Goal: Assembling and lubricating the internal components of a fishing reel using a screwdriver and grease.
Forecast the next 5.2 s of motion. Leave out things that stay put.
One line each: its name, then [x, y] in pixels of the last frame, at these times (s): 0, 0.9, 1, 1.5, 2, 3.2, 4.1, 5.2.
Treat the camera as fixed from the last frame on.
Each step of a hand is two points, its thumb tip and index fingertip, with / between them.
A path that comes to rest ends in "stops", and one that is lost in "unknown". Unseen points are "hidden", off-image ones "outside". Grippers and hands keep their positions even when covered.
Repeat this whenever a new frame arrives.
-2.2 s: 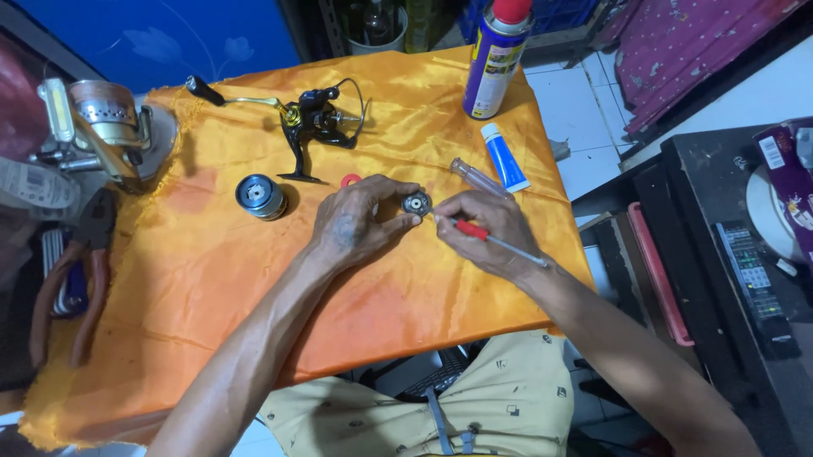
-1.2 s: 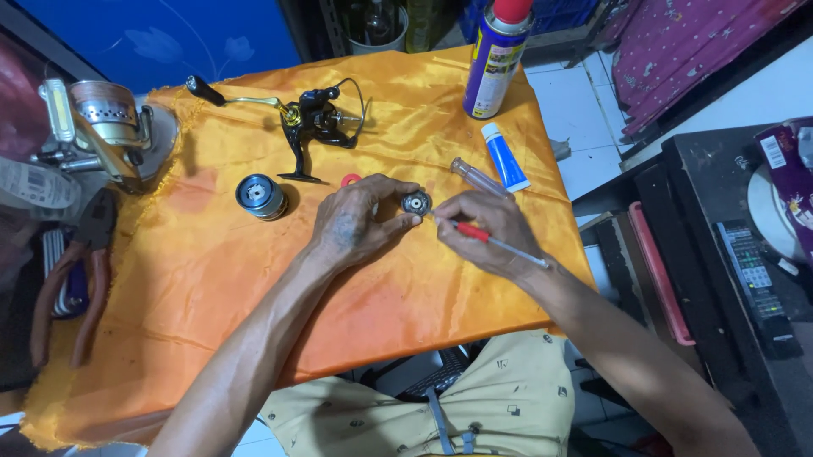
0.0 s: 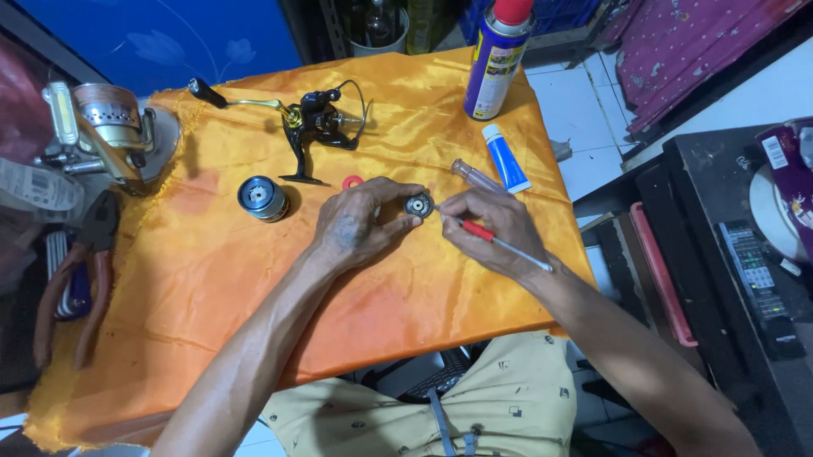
thin red-handled screwdriver: [489, 236] [484, 237] [485, 237] [487, 245] [485, 243] [478, 251] [481, 248] [483, 240]
left hand: [416, 219]/[420, 186] [426, 234]/[406, 198] [426, 235]/[414, 186] [422, 229]/[412, 203] [405, 228]/[420, 192] [409, 227]/[415, 193] stops
right hand: [441, 220]/[447, 216] [434, 220]/[441, 217] [435, 218]/[441, 215] [439, 229]/[443, 226] [432, 230]/[439, 226] [434, 235]/[435, 235] [437, 233]/[439, 234] [433, 229]/[438, 226]

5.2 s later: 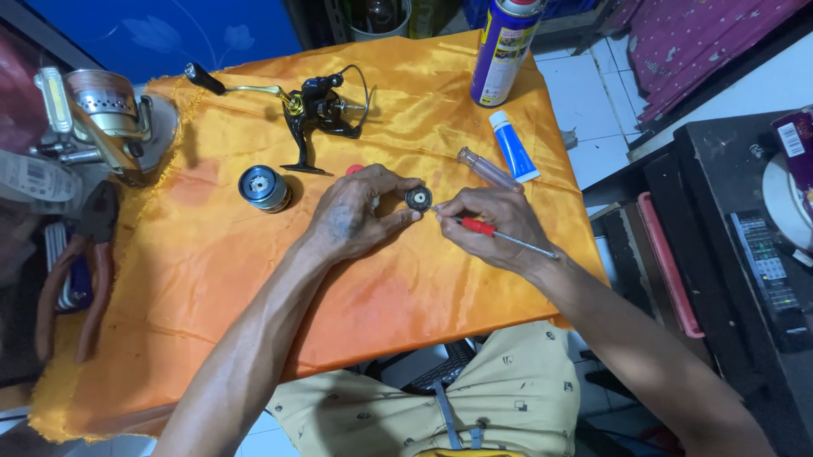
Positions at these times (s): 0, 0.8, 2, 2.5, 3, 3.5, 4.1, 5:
round black and silver reel drag knob: [418, 198] [418, 196] [344, 124] [376, 148] [384, 154] [384, 162] [372, 173] [372, 176]
thin red-handled screwdriver: [490, 231] [489, 231] [420, 159] [429, 152] [433, 154] [431, 161] [420, 175] [416, 180]
crumpled white tissue: hidden hidden [392, 137] [392, 135] [397, 138] [396, 145] [383, 156] [382, 164]
left hand: [414, 216]/[417, 182] [415, 216]/[417, 181] [360, 146]/[337, 105] [382, 162]/[367, 114] [378, 161]/[377, 131] [372, 160]/[379, 150] [342, 149]/[385, 171] [355, 153]/[372, 183]
right hand: [439, 220]/[444, 217] [438, 219]/[440, 214] [393, 163]/[387, 159] [395, 147]/[390, 124] [395, 143]/[385, 131] [400, 153]/[396, 152] [385, 168]/[374, 156] [374, 166]/[353, 135]

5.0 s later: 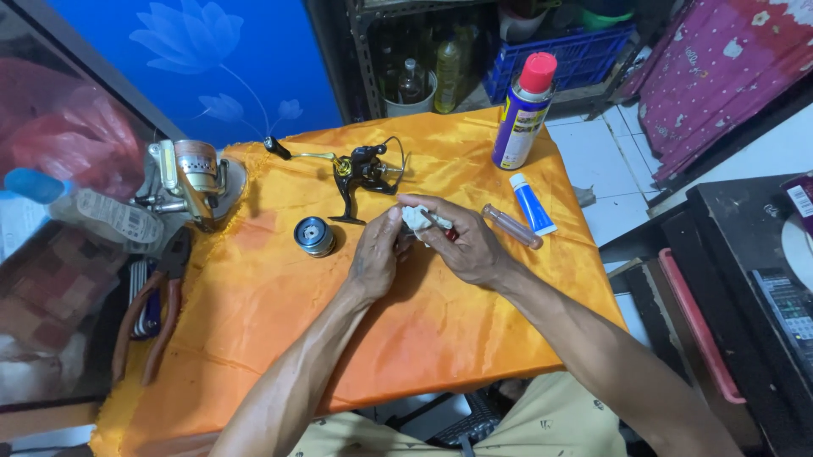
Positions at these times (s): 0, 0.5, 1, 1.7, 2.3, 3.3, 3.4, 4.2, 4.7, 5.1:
round black and silver reel drag knob: [408, 228] [414, 226] [412, 225] [410, 224] [417, 229] [419, 221] [419, 222] [404, 233] [429, 207] [417, 215]
thin red-handled screwdriver: [448, 232] [449, 222] [451, 226] [450, 227] [452, 225] [454, 218] [452, 220] [439, 232] [458, 204] [455, 222]
crumpled white tissue: [419, 218] [427, 210] [426, 211] [425, 214] [429, 215] [434, 207] [431, 206] [415, 220] [444, 192] [439, 207]
left hand: [395, 209]/[407, 235] [393, 203]/[407, 241] [392, 203]/[404, 247] [391, 198]/[406, 245] [404, 199]/[420, 249] [398, 207]/[424, 227] [398, 206]/[425, 228] [375, 193]/[417, 240] [423, 222]/[418, 201] [398, 213]/[416, 207]
right hand: [412, 220]/[396, 194] [422, 215]/[415, 212] [418, 216]/[412, 214] [418, 222]/[408, 208] [423, 221]/[413, 216] [427, 213]/[418, 205] [428, 212]/[421, 208] [412, 226]/[404, 223] [439, 191]/[436, 214] [424, 207]/[426, 221]

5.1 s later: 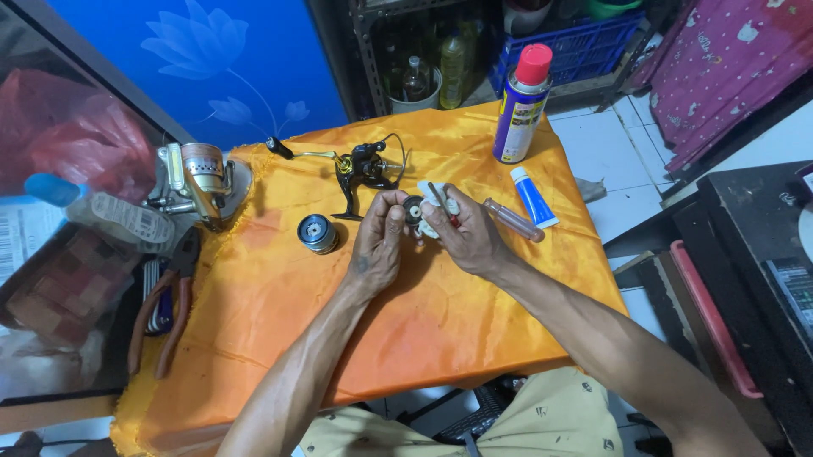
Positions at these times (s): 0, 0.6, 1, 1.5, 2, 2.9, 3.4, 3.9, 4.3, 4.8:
round black and silver reel drag knob: [414, 211] [406, 222] [404, 221] [415, 219] [401, 229] [423, 202] [409, 208] [414, 221] [408, 231] [408, 227]
thin red-handled screwdriver: [451, 217] [442, 222] [468, 194] [459, 208] [440, 231] [457, 201] [458, 207] [454, 217] [449, 225] [447, 220]
crumpled white tissue: [434, 202] [428, 206] [450, 191] [434, 214] [420, 229] [441, 207] [435, 212] [434, 218] [428, 227] [426, 220]
left hand: [395, 209]/[414, 203] [385, 201]/[415, 217] [378, 203]/[409, 215] [390, 211]/[416, 215] [370, 203]/[410, 226] [412, 217]/[414, 197] [384, 209]/[411, 211] [391, 211]/[419, 232] [389, 207]/[427, 225] [393, 200]/[432, 205]
right hand: [419, 203]/[423, 216] [414, 205]/[418, 219] [446, 186]/[436, 175] [433, 198]/[415, 191] [410, 221]/[392, 207] [431, 192]/[424, 187] [431, 209]/[417, 184] [423, 215]/[416, 203] [417, 222]/[408, 214] [413, 213]/[406, 206]

